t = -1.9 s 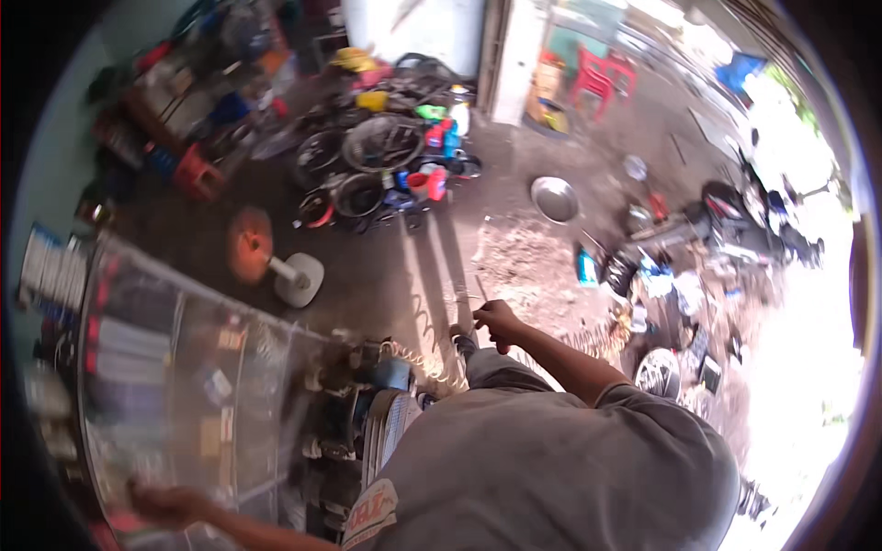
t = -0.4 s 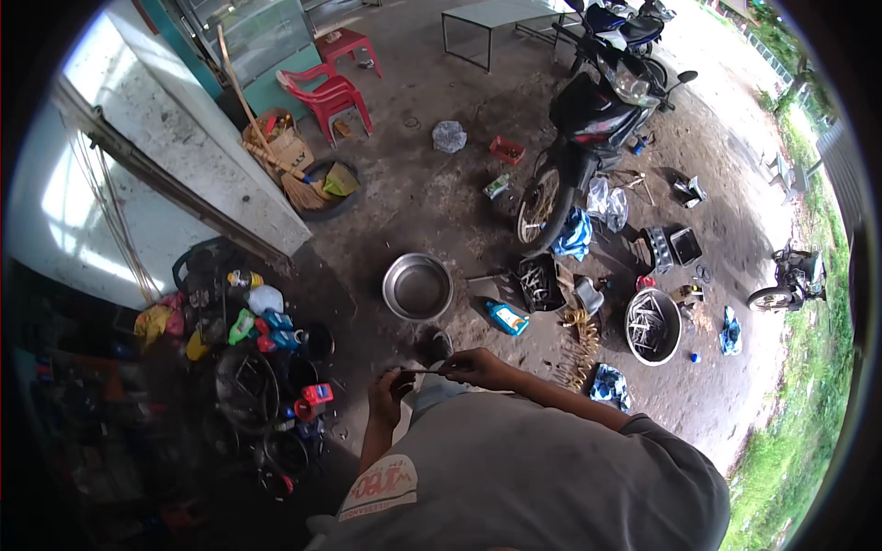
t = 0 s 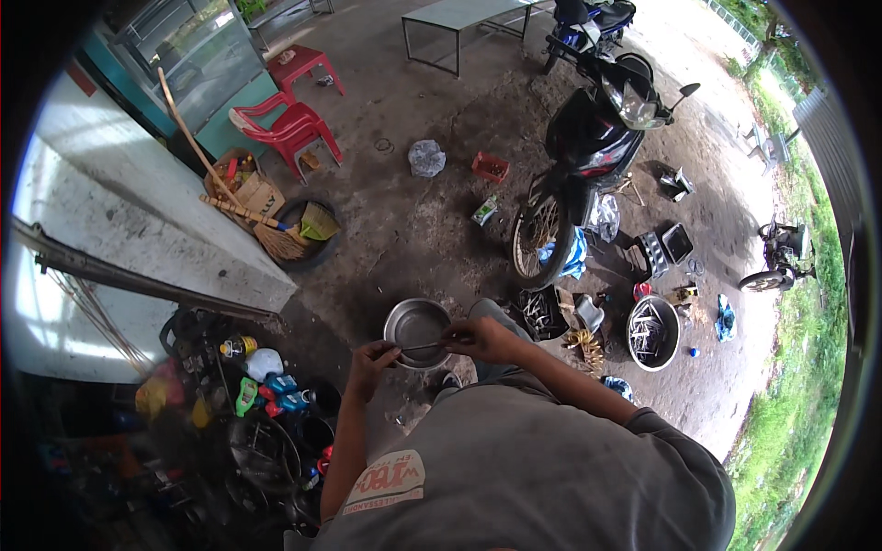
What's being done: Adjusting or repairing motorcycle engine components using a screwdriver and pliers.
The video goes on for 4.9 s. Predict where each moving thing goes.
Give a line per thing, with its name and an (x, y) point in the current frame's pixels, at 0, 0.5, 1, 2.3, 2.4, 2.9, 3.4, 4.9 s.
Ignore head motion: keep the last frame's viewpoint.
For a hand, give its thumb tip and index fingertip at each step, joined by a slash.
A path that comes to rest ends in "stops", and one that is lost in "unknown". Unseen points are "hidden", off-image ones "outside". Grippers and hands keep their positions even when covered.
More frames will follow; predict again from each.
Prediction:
red-handled screwdriver: (430, 344) (438, 210) (420, 108) (552, 55) (556, 61) (563, 55) (570, 78) (561, 76)
left hand: (396, 350)/(400, 348) (414, 216)/(416, 221) (398, 109)/(401, 112) (555, 45)/(552, 52) (565, 54)/(561, 61) (600, 78)/(595, 85) (658, 146)/(676, 153) (670, 174)/(675, 182)
right hand: (451, 349)/(447, 339) (450, 204)/(447, 206) (431, 100)/(431, 104) (552, 52)/(552, 57) (554, 59)/(555, 64) (560, 52)/(565, 60) (562, 75)/(568, 73) (560, 74)/(555, 72)

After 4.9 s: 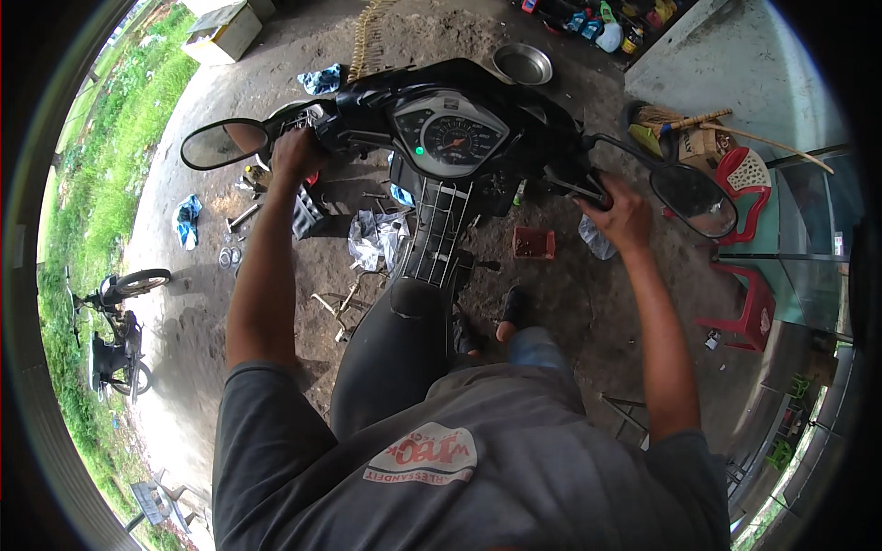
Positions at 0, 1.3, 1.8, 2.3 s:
red-handled screwdriver: (579, 193) (556, 175) (566, 197) (595, 257)
left hand: (325, 149)/(315, 145) (523, 194)/(548, 162) (554, 197)/(573, 172) (573, 180)/(594, 162)
right hand: (582, 200)/(596, 173) (567, 187)/(580, 180) (578, 191)/(579, 188) (584, 261)/(586, 270)

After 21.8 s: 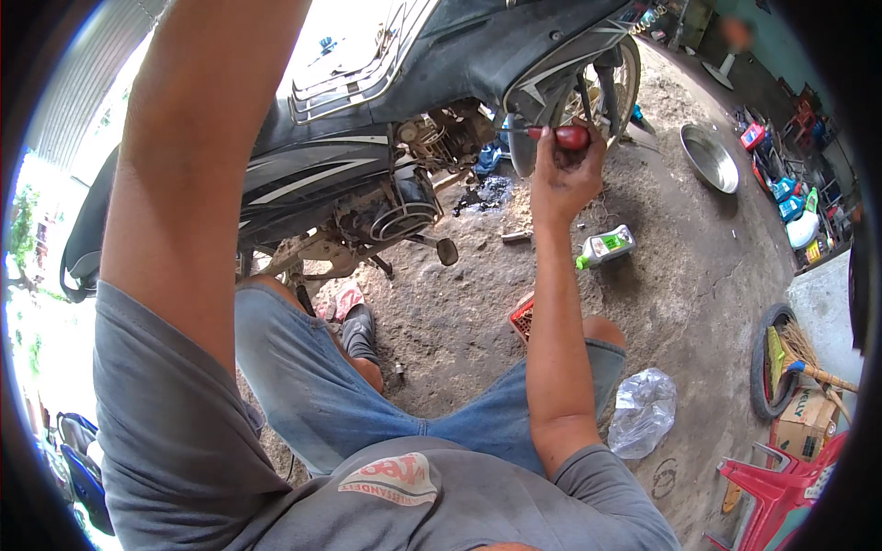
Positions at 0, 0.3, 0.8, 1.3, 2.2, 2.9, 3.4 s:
red-handled screwdriver: (546, 134) (544, 137) (532, 133) (521, 139) (507, 150) (503, 146) (503, 144)
right hand: (545, 130)/(575, 121) (542, 130)/(571, 121) (529, 130)/(558, 123) (522, 144)/(545, 137) (503, 160)/(520, 152) (502, 152)/(521, 146) (500, 150)/(521, 143)

